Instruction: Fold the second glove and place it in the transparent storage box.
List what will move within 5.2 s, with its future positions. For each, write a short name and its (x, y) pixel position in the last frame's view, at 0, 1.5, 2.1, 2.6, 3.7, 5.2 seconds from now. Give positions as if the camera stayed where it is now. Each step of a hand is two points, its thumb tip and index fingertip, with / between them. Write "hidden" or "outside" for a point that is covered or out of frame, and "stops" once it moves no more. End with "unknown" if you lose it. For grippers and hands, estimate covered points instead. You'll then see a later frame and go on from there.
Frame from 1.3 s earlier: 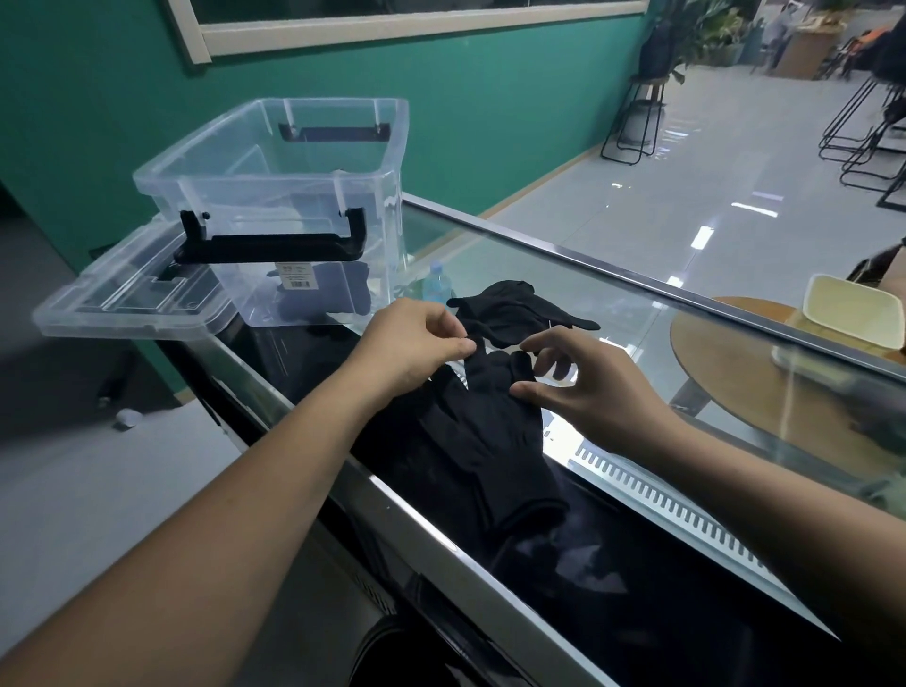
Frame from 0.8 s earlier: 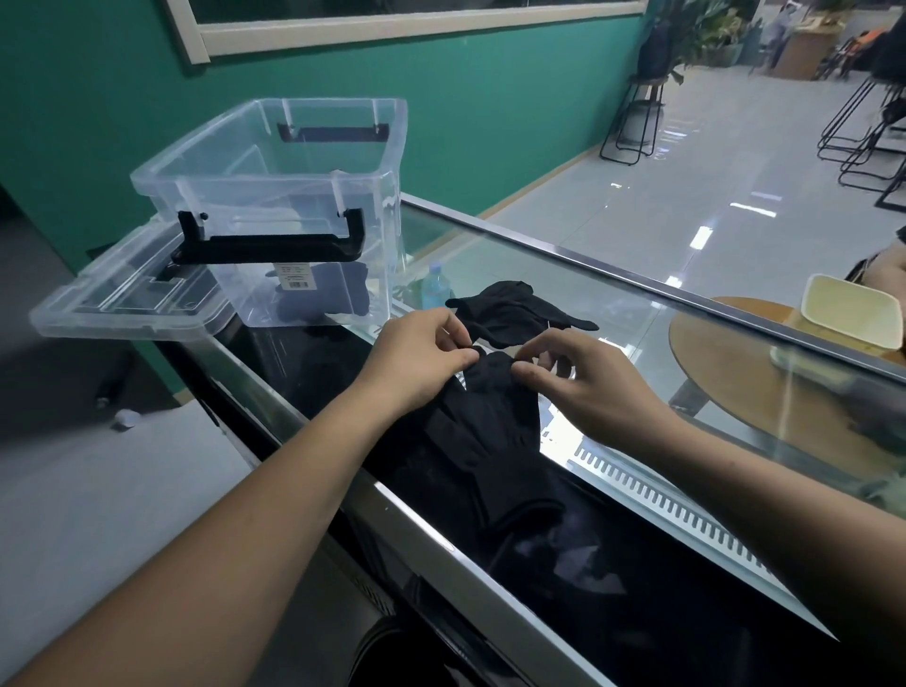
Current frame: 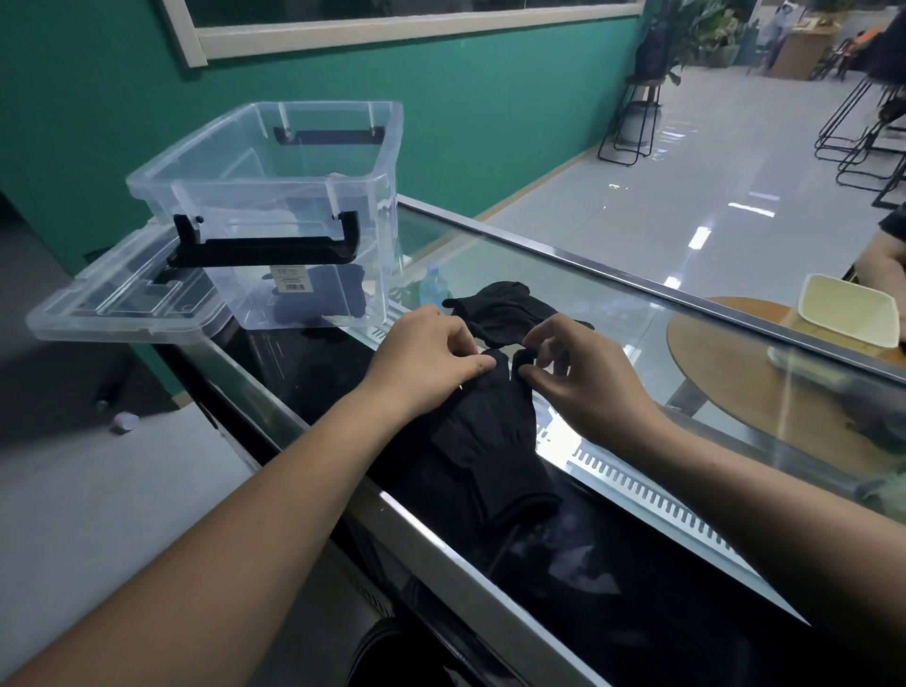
black knit glove: (491, 433) (491, 433) (486, 410) (490, 411) (484, 420) (494, 418)
left hand: (490, 357)/(472, 357) (507, 517)/(497, 468) (485, 440)/(479, 393) (464, 431)/(468, 421) (451, 412)/(451, 395) (477, 440)/(473, 396)
right hand: (526, 371)/(531, 351) (512, 486)/(502, 459) (508, 424)/(534, 435) (517, 427)/(527, 418) (520, 411)/(529, 403) (514, 440)/(510, 403)

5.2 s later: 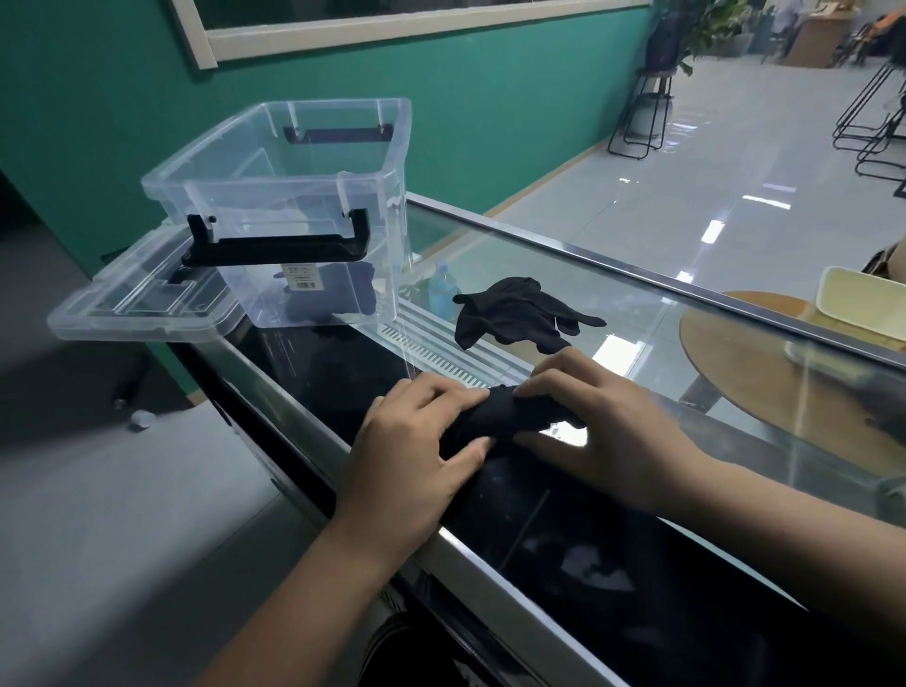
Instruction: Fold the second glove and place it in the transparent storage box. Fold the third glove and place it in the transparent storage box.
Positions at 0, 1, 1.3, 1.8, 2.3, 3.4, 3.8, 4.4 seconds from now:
black knit glove: (505, 414) (346, 136) (289, 131) hidden hidden hidden hidden hidden
black knit glove: (520, 312) (520, 312) (520, 312) (520, 312) (520, 312) (493, 301) (520, 283) (532, 255)
left hand: (489, 436)/(484, 392) (316, 153)/(320, 109) (270, 141)/(276, 114) (266, 138)/(268, 148) (387, 197)/(382, 201) (466, 348)/(472, 331) (462, 345)/(447, 352) (461, 339)/(452, 327)
right hand: (526, 436)/(522, 399) (375, 154)/(367, 124) (317, 139)/(313, 126) (312, 140)/(325, 146) (461, 217)/(457, 210) (493, 313)/(503, 319) (531, 254)/(533, 263) (575, 186)/(577, 196)

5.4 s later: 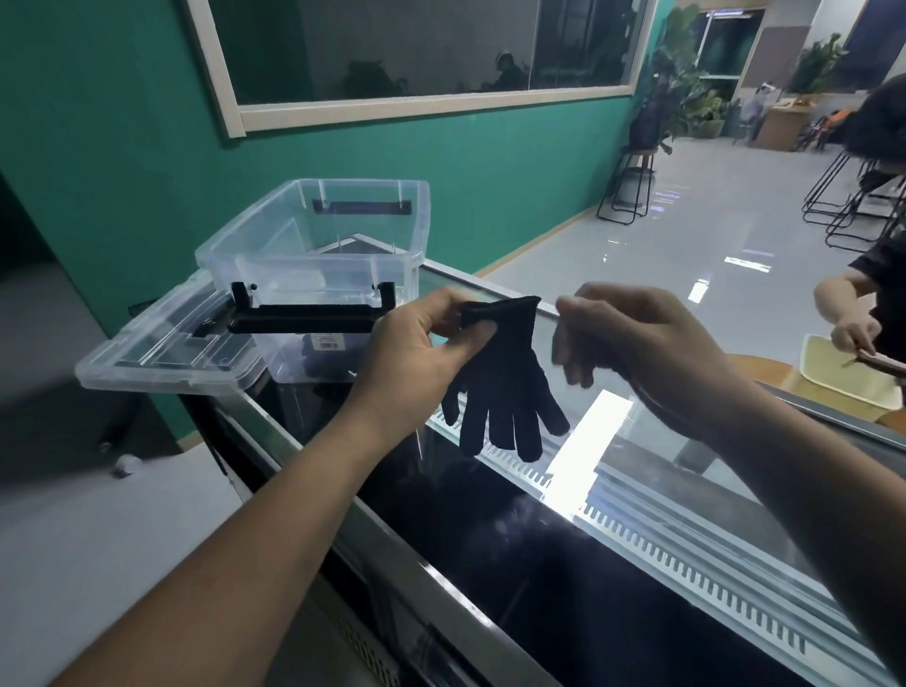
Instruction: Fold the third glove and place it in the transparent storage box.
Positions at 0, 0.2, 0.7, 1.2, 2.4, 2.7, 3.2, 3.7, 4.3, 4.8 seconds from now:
black knit glove: (503, 373) (508, 366) (522, 415) (513, 452) (505, 470) (505, 470) (505, 470) (505, 470) (505, 470) hidden
black knit glove: (482, 370) (482, 370) (482, 370) (482, 370) (442, 342) (437, 357) (417, 344) (443, 306) (498, 397) (510, 437)
left hand: (487, 325)/(495, 318) (495, 330)/(503, 323) (502, 461)/(520, 444) (530, 532)/(520, 501) (466, 399)/(419, 364) (403, 371)/(404, 351) (415, 308)/(410, 319) (449, 316)/(448, 311) (505, 464)/(507, 457) (517, 510)/(518, 497)
right hand: (564, 305)/(561, 349) (530, 346)/(466, 446) (553, 329)/(478, 388) (547, 334)/(518, 363) (461, 348)/(471, 348) (461, 350)/(471, 346) (497, 316)/(496, 319) (479, 262)/(401, 372) (519, 289)/(479, 348) (514, 325)/(485, 376)

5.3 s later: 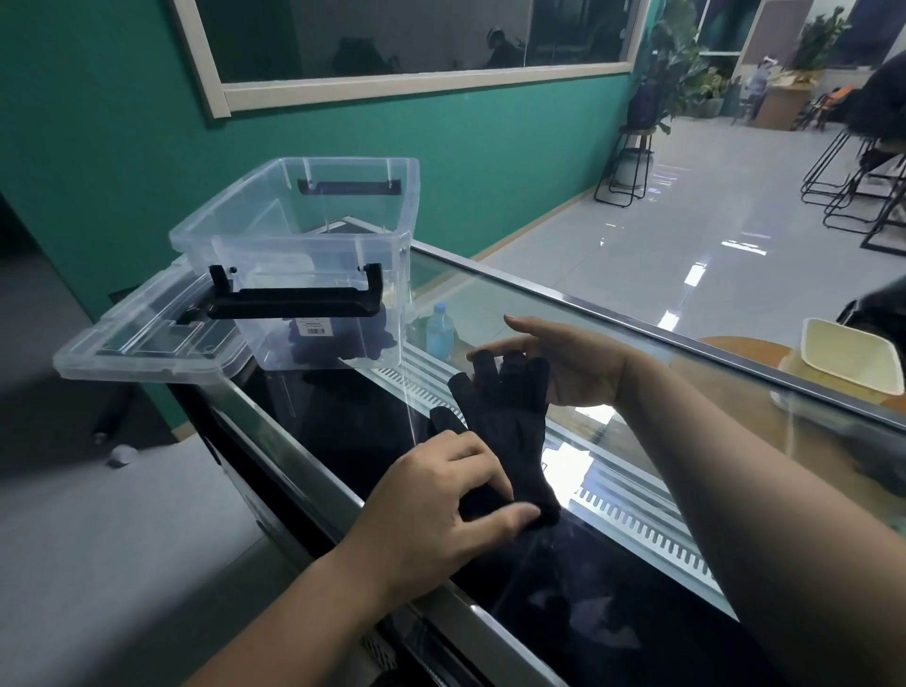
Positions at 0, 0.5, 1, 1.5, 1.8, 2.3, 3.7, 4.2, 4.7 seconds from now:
black knit glove: (504, 432) (510, 439) (509, 442) (505, 436) (506, 439) (501, 431) (496, 438) (496, 444) (498, 450)
left hand: (529, 502)/(506, 500) (513, 492)/(531, 473) (538, 516)/(531, 480) (513, 505)/(507, 489) (514, 487)/(500, 477) (489, 452)/(477, 433) (473, 439)/(475, 439) (489, 467)/(488, 441) (476, 449)/(470, 437)
right hand: (502, 321)/(475, 359) (530, 329)/(519, 333) (541, 394)/(551, 368) (518, 544)/(515, 484) (521, 493)/(519, 476) (521, 450)/(544, 440) (521, 448)/(530, 440) (519, 473)/(511, 451) (527, 448)/(525, 430)

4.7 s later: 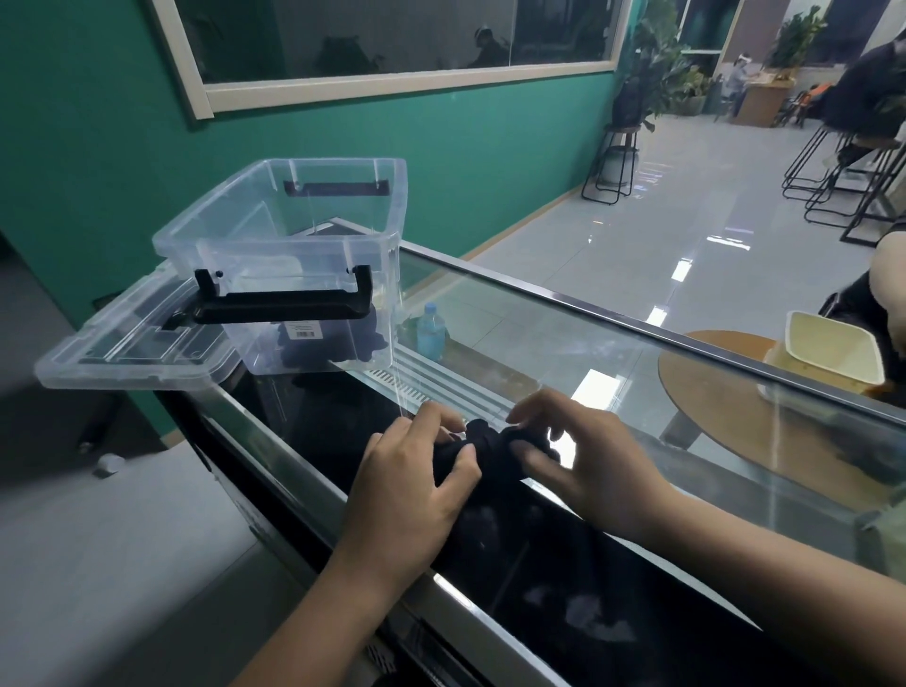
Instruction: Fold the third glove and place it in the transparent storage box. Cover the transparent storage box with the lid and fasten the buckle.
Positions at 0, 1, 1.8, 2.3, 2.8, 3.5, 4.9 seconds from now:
black knit glove: (491, 449) (494, 430) (285, 165) hidden hidden hidden hidden
clear plastic lid with black handle: (139, 331) (139, 331) (139, 331) (139, 331) (139, 331) (137, 296) (80, 98)
left hand: (470, 449)/(463, 436) (466, 444)/(476, 413) (247, 160)/(260, 137) (274, 206)/(274, 189) (118, 227)/(113, 226) (52, 360)/(68, 369) outside
right hand: (520, 446)/(518, 428) (522, 441)/(496, 419) (329, 162)/(312, 149) (324, 200)/(317, 186) (231, 176)/(228, 178) (36, 320)/(41, 307) (179, 103)/(211, 132)

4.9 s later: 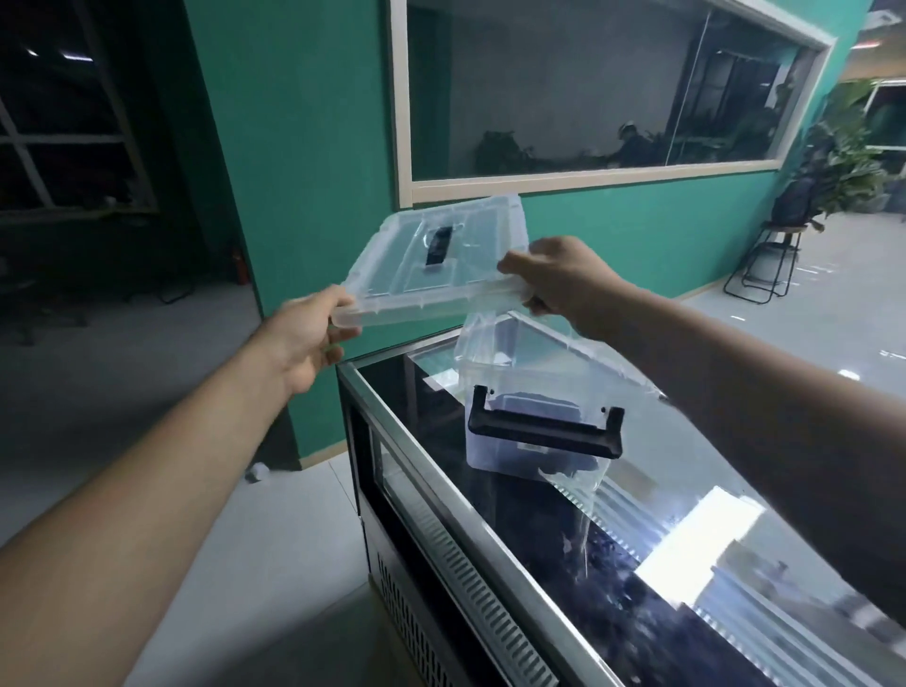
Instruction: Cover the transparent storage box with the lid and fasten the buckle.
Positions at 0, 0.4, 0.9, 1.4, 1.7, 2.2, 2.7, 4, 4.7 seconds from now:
clear plastic lid with black handle: (437, 258) (537, 289) (552, 321) (552, 324) (550, 323) (555, 333) (550, 334) stops
transparent storage box with black latches: (546, 390) (546, 390) (546, 390) (542, 397) (536, 395) (556, 406) stops
left hand: (350, 299)/(357, 302) (448, 309)/(449, 325) (470, 332)/(464, 347) (452, 321)/(456, 344) (401, 349)/(413, 376) (414, 350)/(437, 368) (440, 337)/(445, 338) (604, 343)/(587, 327) (604, 344)/(587, 326)
right hand: (503, 265)/(513, 284) (608, 308)/(619, 318) (629, 341)/(646, 326) (627, 363)/(631, 392) (595, 369)/(590, 397) (488, 373)/(477, 391) (475, 370)/(447, 393) (717, 372)/(690, 397) (657, 346)/(653, 349)

